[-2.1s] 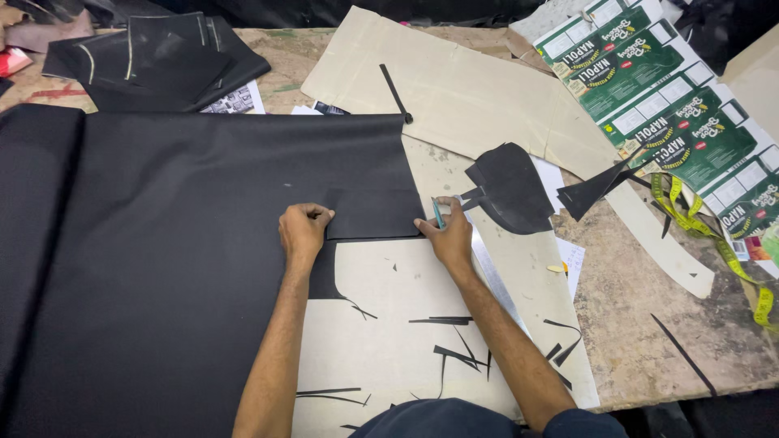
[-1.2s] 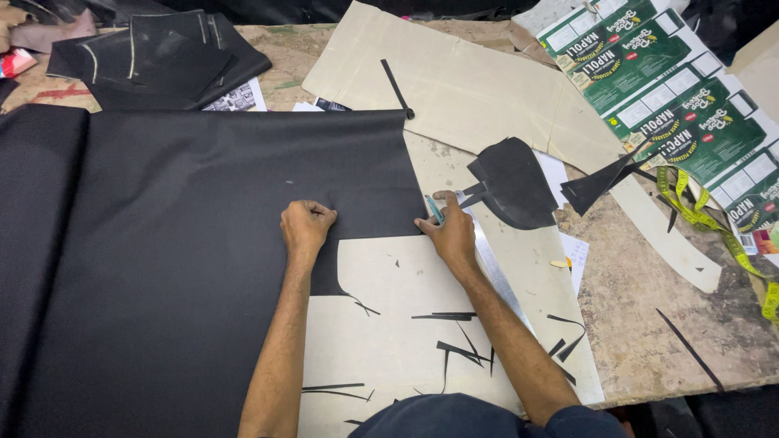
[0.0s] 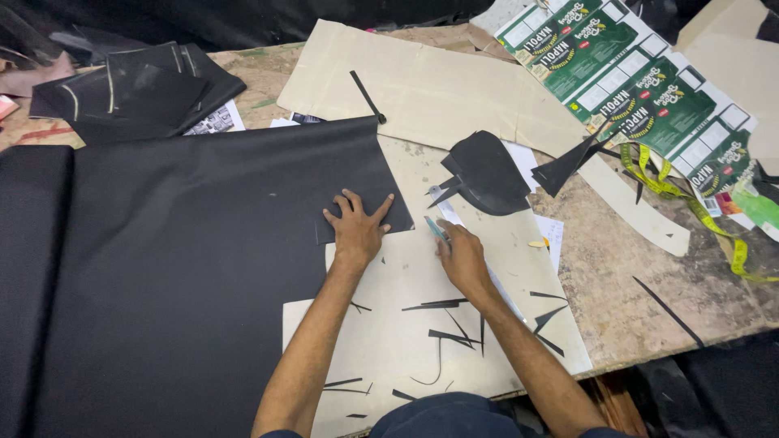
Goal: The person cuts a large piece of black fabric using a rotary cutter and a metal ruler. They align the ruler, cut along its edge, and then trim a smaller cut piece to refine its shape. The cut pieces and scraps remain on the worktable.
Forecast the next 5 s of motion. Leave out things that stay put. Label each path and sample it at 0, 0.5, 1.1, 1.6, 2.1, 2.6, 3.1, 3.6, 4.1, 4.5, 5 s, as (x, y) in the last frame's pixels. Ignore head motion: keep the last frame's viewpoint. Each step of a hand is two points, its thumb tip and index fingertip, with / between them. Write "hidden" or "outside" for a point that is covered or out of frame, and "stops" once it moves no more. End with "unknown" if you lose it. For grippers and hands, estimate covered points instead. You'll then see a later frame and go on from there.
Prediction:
teal utility knife: (436, 230) (403, 201) (400, 209) (395, 246) (433, 285) (331, 191) (338, 184) (439, 182) (378, 251) (311, 211) (313, 210)
left hand: (386, 228)/(389, 198) (391, 235)/(393, 201) (385, 240)/(392, 204) (382, 245)/(393, 198) (387, 232)/(391, 198) (385, 226)/(344, 196) (384, 228)/(323, 201) (388, 229)/(328, 202) (345, 182)/(347, 183) (330, 199)/(341, 185) (363, 197)/(362, 192)
right hand: (438, 239)/(439, 220) (405, 209)/(405, 194) (398, 217)/(399, 202) (393, 257)/(397, 244) (451, 277)/(443, 274) (350, 196)/(334, 183) (331, 193)/(321, 185) (430, 190)/(411, 180) (384, 257)/(383, 243) (308, 220)/(312, 202) (308, 216)/(313, 199)

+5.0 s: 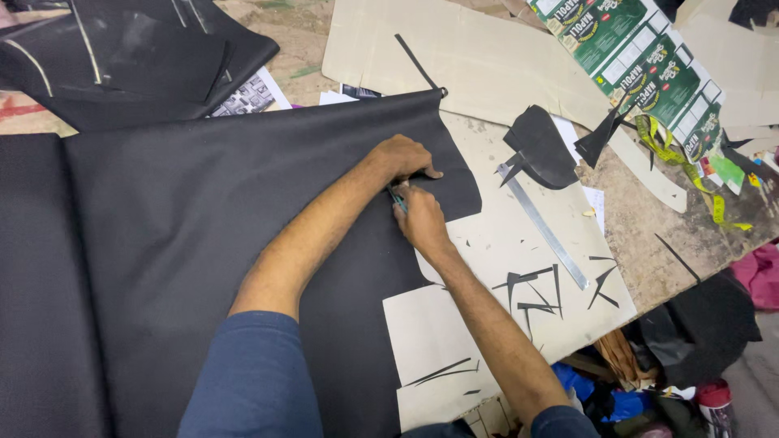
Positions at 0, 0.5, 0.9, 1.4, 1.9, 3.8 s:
teal utility knife: (399, 202) (418, 254) (454, 212) (528, 246) (585, 240) hidden
rectangular black fabric piece: (441, 197) (441, 197) (441, 197) (440, 200) (456, 200) (231, 79)
left hand: (434, 182)/(425, 176) (437, 184)/(418, 183) (414, 190)/(430, 181) (413, 210)/(409, 174) (416, 205)/(418, 183) (289, 178)/(244, 157)
right hand: (396, 209)/(397, 190) (423, 263)/(416, 247) (429, 233)/(416, 230) (548, 252)/(531, 242) (589, 249)/(587, 235) (546, 221)/(544, 211)

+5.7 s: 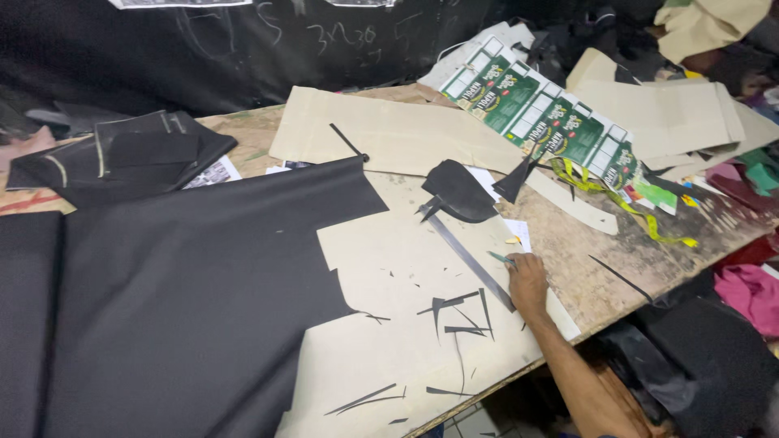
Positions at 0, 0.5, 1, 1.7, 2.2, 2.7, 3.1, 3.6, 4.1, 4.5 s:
teal utility knife: (500, 258) (475, 223) (462, 228) (334, 365) (391, 309) (384, 312) (380, 351) (379, 333) (376, 313) (377, 308)
stack of curved black fabric pieces: (459, 191) (466, 188) (450, 190) (353, 316) (343, 340) (334, 342) (334, 349) stops
right hand: (509, 265)/(510, 257) (479, 229)/(481, 210) (470, 226)/(468, 215) (353, 362)/(352, 339) (384, 313)/(394, 304) (375, 312)/(381, 304) (369, 352)/(384, 343) (369, 334)/(378, 327) (369, 317)/(380, 317) (372, 311)/(381, 313)

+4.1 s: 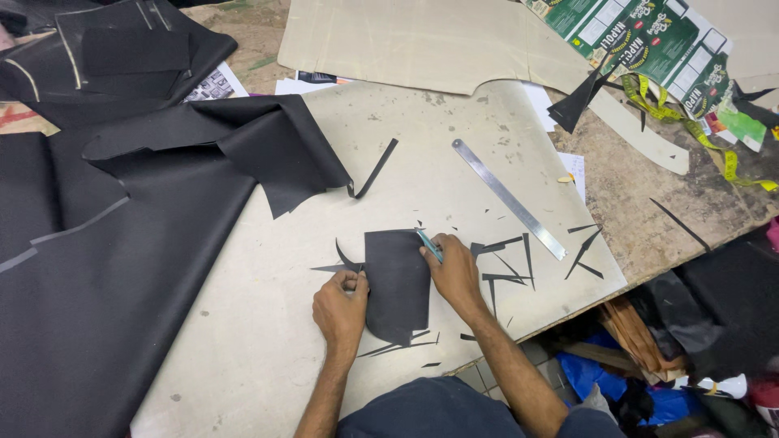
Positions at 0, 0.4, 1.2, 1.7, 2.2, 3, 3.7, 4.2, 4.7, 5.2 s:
teal utility knife: (430, 245) (431, 239) (402, 232) (468, 276) (493, 254) (459, 263) (461, 257) (459, 252) (445, 248) (452, 244)
stack of curved black fabric pieces: (397, 285) (397, 283) (399, 284) (429, 292) (417, 261) (413, 266) (408, 264) stops
left hand: (362, 275)/(360, 282) (363, 274)/(360, 280) (371, 297)/(353, 285) (404, 295)/(387, 278) (384, 262)/(360, 240) (360, 269)/(348, 261) (348, 278)/(343, 280) (354, 272)/(341, 275) (359, 268)/(346, 269) (354, 265)/(344, 269)
right hand: (423, 248)/(433, 248) (426, 243)/(435, 245) (405, 241)/(410, 228) (466, 275)/(457, 263) (493, 266)/(497, 253) (462, 273)/(448, 252) (459, 267)/(452, 249) (454, 260)/(452, 247) (443, 259)/(449, 254) (445, 253)/(445, 246)

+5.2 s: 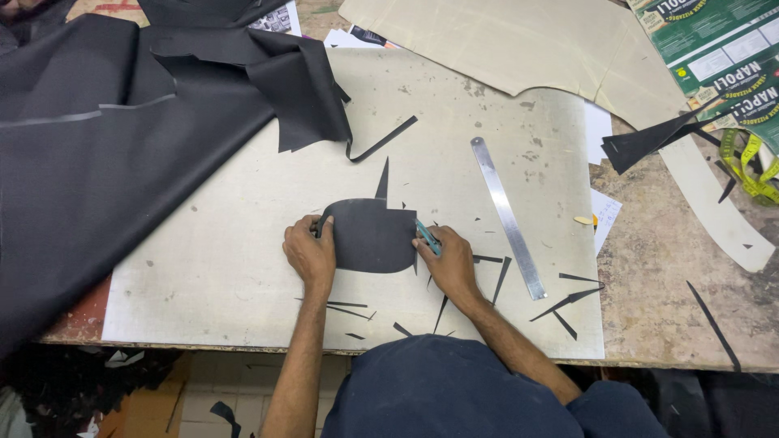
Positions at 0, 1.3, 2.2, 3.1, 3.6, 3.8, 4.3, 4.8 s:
teal utility knife: (427, 237) (428, 243) (442, 233) (428, 211) (453, 225) (463, 230) (377, 221) (375, 221)
stack of curved black fabric pieces: (370, 236) (368, 235) (370, 233) (388, 237) stops
left hand: (329, 221)/(321, 222) (331, 224)/(321, 221) (387, 245)/(374, 221) (401, 261)/(376, 211) (394, 253)/(380, 213) (385, 255)/(380, 216) (359, 209)/(386, 183) (367, 209)/(387, 202)
right hand: (415, 243)/(422, 237) (417, 250)/(421, 242) (446, 240)/(443, 229) (407, 221)/(395, 209) (504, 247)/(496, 232) (469, 245)/(468, 234) (372, 218)/(379, 208) (371, 219)/(377, 208)

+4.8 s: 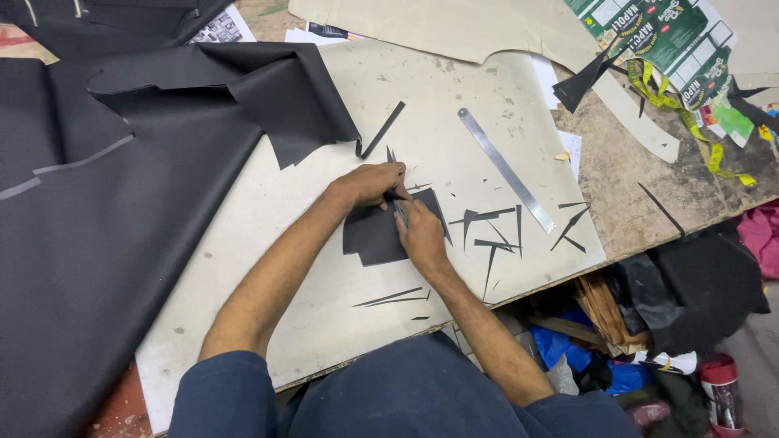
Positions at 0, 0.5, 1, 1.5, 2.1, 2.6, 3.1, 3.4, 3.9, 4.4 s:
teal utility knife: (402, 215) (402, 219) (399, 215) (459, 259) (450, 181) (521, 185) hidden hidden hidden hidden
stack of curved black fabric pieces: (382, 229) (382, 229) (382, 229) (403, 231) (394, 226) stops
left hand: (384, 207)/(403, 194) (390, 201)/(394, 190) (387, 207)/(403, 196) (408, 213)/(407, 206) (415, 239)/(409, 215) (421, 243)/(415, 216) (412, 242)/(428, 214) (411, 244)/(426, 215) (414, 232)/(432, 215) (414, 231)/(435, 216)
right hand: (397, 215)/(399, 203) (397, 215)/(398, 204) (402, 228)/(405, 219) (460, 268)/(457, 254) (422, 197)/(406, 193) (479, 190)/(470, 184) (440, 205)/(435, 195) (447, 214)/(438, 199) (448, 224)/(446, 214) (458, 288)/(460, 283)

